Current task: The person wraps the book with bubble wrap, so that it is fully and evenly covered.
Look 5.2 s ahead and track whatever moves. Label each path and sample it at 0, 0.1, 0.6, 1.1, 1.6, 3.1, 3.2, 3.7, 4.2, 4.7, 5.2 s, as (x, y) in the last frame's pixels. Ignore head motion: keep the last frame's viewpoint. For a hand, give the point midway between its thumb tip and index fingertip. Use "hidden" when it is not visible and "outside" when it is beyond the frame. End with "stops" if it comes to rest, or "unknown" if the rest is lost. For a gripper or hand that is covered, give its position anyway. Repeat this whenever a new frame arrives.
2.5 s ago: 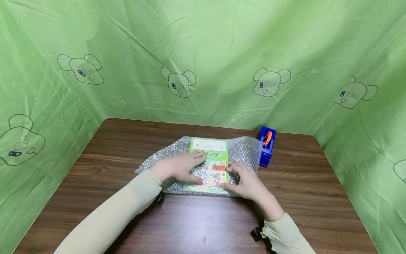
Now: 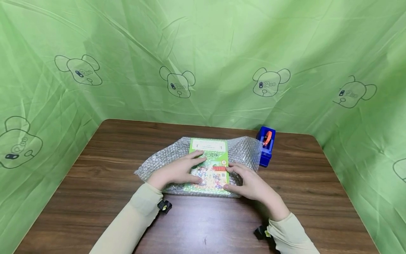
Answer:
clear bubble wrap sheet: (203, 167) (203, 167) (203, 167) (203, 167) (203, 167) (201, 166) (200, 166) (195, 166) stops
right hand: (225, 179) (226, 179) (243, 171) (259, 171) (254, 171) (240, 159) (238, 158) (223, 155) (214, 158) (211, 160) (215, 162)

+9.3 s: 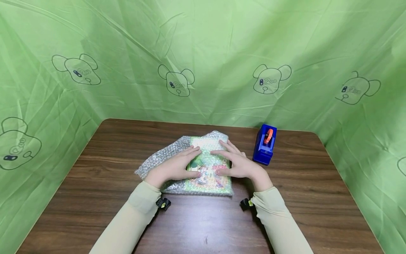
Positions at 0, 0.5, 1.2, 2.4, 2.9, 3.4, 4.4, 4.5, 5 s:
clear bubble wrap sheet: (194, 165) (195, 165) hidden (194, 166) (194, 166) (196, 165) (205, 165) stops

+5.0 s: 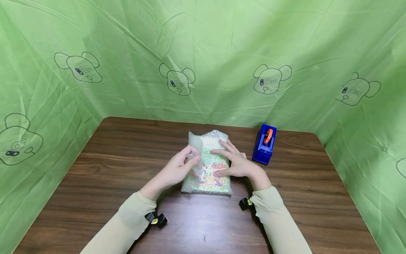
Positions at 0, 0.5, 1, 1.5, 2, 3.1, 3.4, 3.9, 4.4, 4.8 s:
left hand: (198, 160) (205, 163) (207, 166) (209, 165) (208, 171) (208, 171) (203, 165) (202, 168) (203, 169) unknown

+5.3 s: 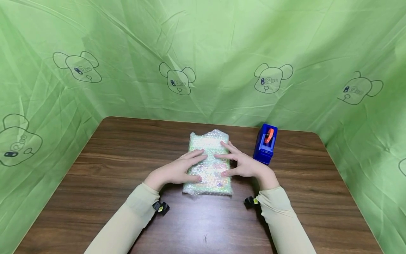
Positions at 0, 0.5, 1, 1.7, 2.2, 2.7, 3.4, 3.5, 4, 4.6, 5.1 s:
right hand: (217, 166) (217, 166) (221, 164) (246, 153) (265, 148) (271, 148) (268, 150) (267, 151) (267, 150) (268, 148) (269, 147)

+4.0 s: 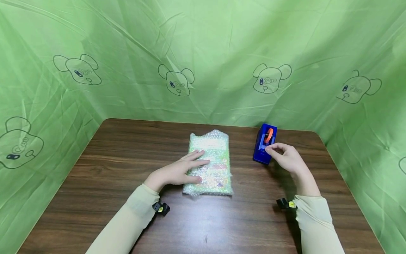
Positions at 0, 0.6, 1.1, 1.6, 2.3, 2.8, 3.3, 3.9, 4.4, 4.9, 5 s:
strip of clear tape: (266, 147) (267, 146) (268, 145) (269, 148) (267, 156) stops
right hand: (266, 150) (268, 148) (269, 147) (269, 152) (265, 161) (267, 160) (268, 160) (269, 160) stops

